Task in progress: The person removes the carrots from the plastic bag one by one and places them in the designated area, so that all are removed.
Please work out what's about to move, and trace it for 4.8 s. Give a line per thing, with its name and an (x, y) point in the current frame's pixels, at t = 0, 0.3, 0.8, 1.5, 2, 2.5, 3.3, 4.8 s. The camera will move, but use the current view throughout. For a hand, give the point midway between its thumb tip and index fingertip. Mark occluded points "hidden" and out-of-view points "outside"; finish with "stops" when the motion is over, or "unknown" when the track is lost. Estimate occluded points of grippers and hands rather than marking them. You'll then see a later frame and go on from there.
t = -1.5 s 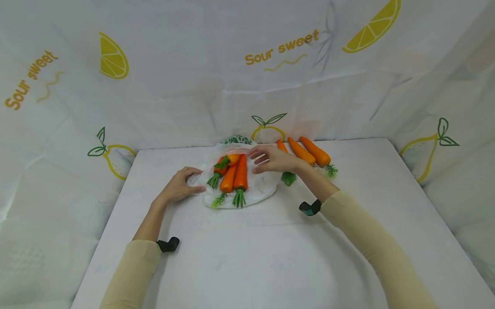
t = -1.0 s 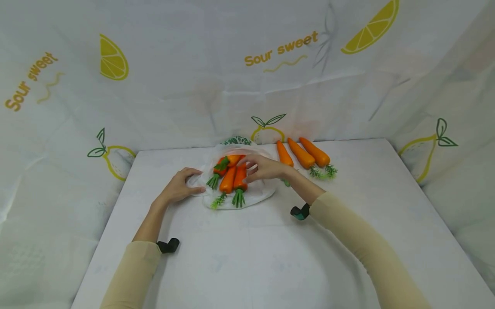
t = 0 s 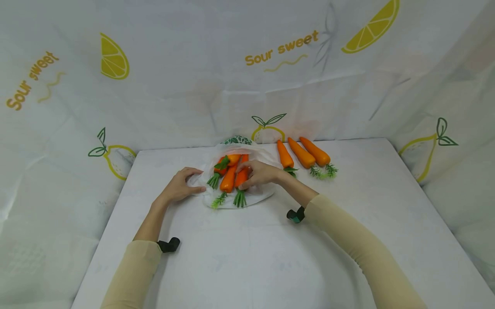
dark orange carrot with green stalks: (242, 176) (243, 176) (246, 172) (251, 169) (258, 164) (268, 156) (306, 139) (332, 155)
right hand: (243, 181) (245, 180) (247, 177) (254, 175) (262, 169) (274, 160) (311, 143) (345, 154)

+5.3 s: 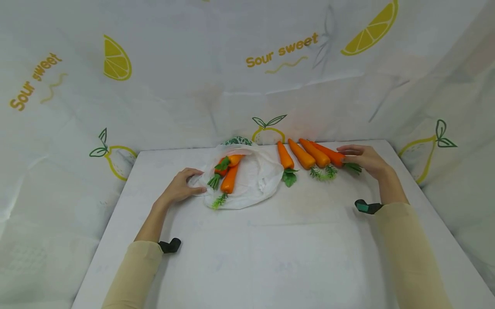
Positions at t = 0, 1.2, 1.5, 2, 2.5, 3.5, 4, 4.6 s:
right hand: (345, 154) (342, 154) (339, 155) (341, 147) (332, 143) (282, 140) (248, 159) (235, 176)

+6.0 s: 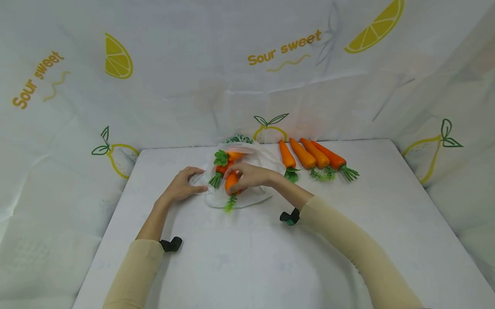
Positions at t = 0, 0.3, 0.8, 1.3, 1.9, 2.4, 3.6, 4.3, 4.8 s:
orange carrot with feathery leaves: (232, 181) (230, 179) (250, 164) (274, 165) (290, 183) (296, 192) stops
right hand: (231, 186) (231, 185) (251, 172) (276, 172) (294, 191) (302, 199) (305, 195) (300, 181) (279, 167)

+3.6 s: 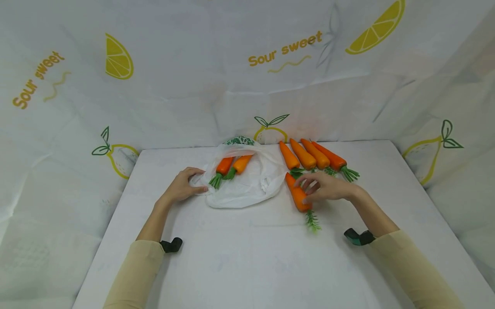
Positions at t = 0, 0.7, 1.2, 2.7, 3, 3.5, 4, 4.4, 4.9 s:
right hand: (305, 195) (300, 182) (279, 168) (242, 166) (241, 165) (242, 171) (242, 170) (239, 168) (244, 164)

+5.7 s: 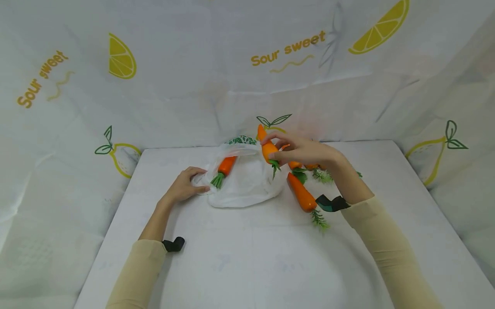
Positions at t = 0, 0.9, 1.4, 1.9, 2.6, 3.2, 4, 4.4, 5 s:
light orange carrot with broad leaves: (268, 148) (308, 156) (316, 174) (320, 188) (316, 190) stops
right hand: (272, 151) (314, 164) (323, 181) (328, 195) (324, 197) (328, 189) (314, 177) (292, 163) (255, 154)

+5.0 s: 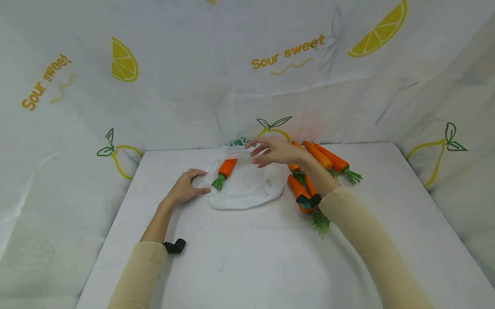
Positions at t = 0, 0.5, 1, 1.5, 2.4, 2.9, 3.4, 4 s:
dark orange carrot with green stalks: (228, 167) (228, 167) (227, 168) (228, 168) (231, 168) (229, 166) (232, 166) (245, 165)
right hand: (255, 156) (237, 159) (230, 168) (228, 170) (233, 168) (230, 166) (231, 167) (246, 163)

